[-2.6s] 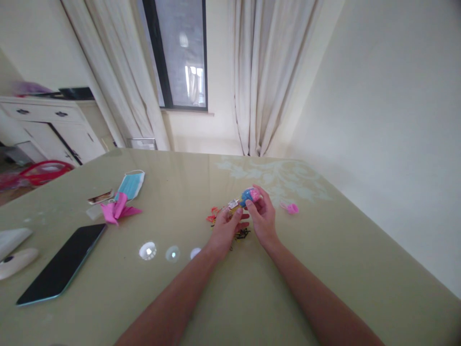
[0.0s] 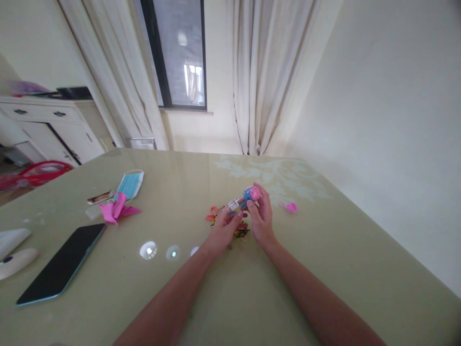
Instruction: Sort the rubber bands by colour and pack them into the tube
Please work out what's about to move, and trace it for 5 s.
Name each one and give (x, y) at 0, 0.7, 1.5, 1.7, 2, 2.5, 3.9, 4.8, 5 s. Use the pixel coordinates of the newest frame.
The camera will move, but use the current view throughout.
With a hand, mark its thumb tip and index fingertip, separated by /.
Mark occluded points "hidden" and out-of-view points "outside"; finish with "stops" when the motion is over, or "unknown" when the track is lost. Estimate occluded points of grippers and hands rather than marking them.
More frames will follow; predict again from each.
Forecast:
clear plastic tube: (243, 200) (253, 196) (249, 199) (253, 197) (247, 201) (255, 197) (249, 199) stops
right hand: (249, 200)/(254, 186) (261, 194)/(268, 182) (258, 196)/(264, 183) (260, 195)/(267, 182) (253, 199)/(259, 186) (262, 194)/(269, 182) (255, 196)/(261, 182) (250, 199)/(258, 185) (251, 199)/(258, 185)

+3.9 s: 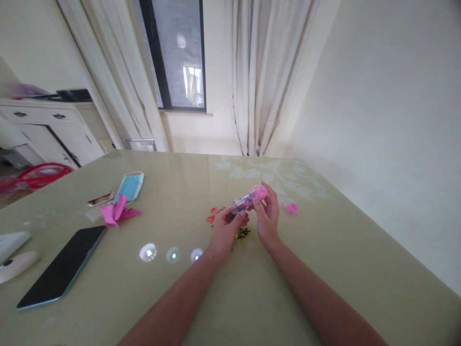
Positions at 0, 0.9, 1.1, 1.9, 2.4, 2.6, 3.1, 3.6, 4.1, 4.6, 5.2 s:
clear plastic tube: (249, 199) (246, 199) (247, 198) (245, 198) (245, 196) (246, 197) (247, 196) (249, 197) (246, 199) stops
left hand: (248, 211)/(245, 206) (244, 210)/(241, 205) (244, 208)/(243, 204) (243, 206)/(240, 203) (243, 206)/(240, 203) (242, 206)/(242, 201) (239, 206)/(237, 202) (242, 208)/(238, 206) (241, 212)/(233, 198) (238, 211)/(237, 200) (236, 211)/(233, 200)
right hand: (256, 197)/(262, 183) (251, 199)/(258, 185) (252, 199)/(258, 185) (252, 200)/(257, 185) (252, 200)/(257, 185) (252, 199)/(257, 185) (254, 197)/(260, 184) (254, 196)/(261, 183) (248, 201)/(254, 185) (249, 202)/(249, 183) (242, 201)/(247, 186)

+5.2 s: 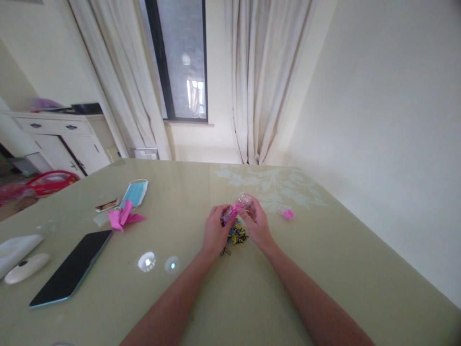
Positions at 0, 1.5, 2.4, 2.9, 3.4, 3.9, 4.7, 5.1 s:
clear plastic tube: (241, 205) (242, 204) (217, 191) (218, 191) (230, 199) (231, 200) (243, 209) (305, 202)
bunch of coloured rubber bands: (236, 233) (236, 233) (224, 230) (222, 231) (226, 230) (227, 231) stops
left hand: (235, 217)/(232, 207) (240, 218)/(233, 205) (222, 204)/(223, 200) (220, 203)/(223, 199) (229, 208)/(230, 200) (229, 212)/(228, 201) (234, 218)/(229, 200) (238, 227)/(232, 208)
right hand: (240, 207)/(245, 193) (246, 203)/(246, 195) (226, 224)/(222, 208) (224, 225)/(221, 208) (230, 220)/(230, 225) (231, 221)/(230, 220) (242, 216)/(245, 203) (292, 203)/(296, 199)

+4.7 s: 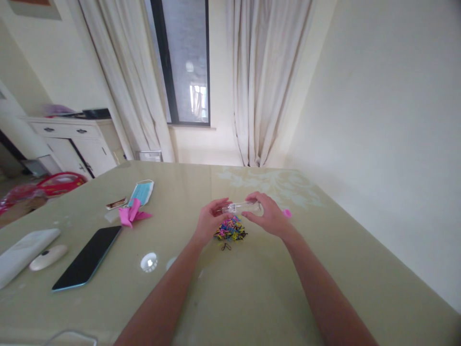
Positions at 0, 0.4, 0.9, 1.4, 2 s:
clear plastic tube: (243, 208) (303, 203) (308, 208) (304, 205) (304, 205)
bunch of coloured rubber bands: (230, 230) (230, 230) (234, 228) (228, 227) (227, 217)
left hand: (235, 216)/(230, 200) (238, 225)/(232, 208) (236, 221)/(234, 218) (229, 226)/(226, 209) (226, 219)/(228, 204)
right hand: (242, 214)/(245, 202) (290, 204)/(294, 199) (296, 207)/(308, 202) (233, 238)/(237, 217) (236, 219)/(227, 207)

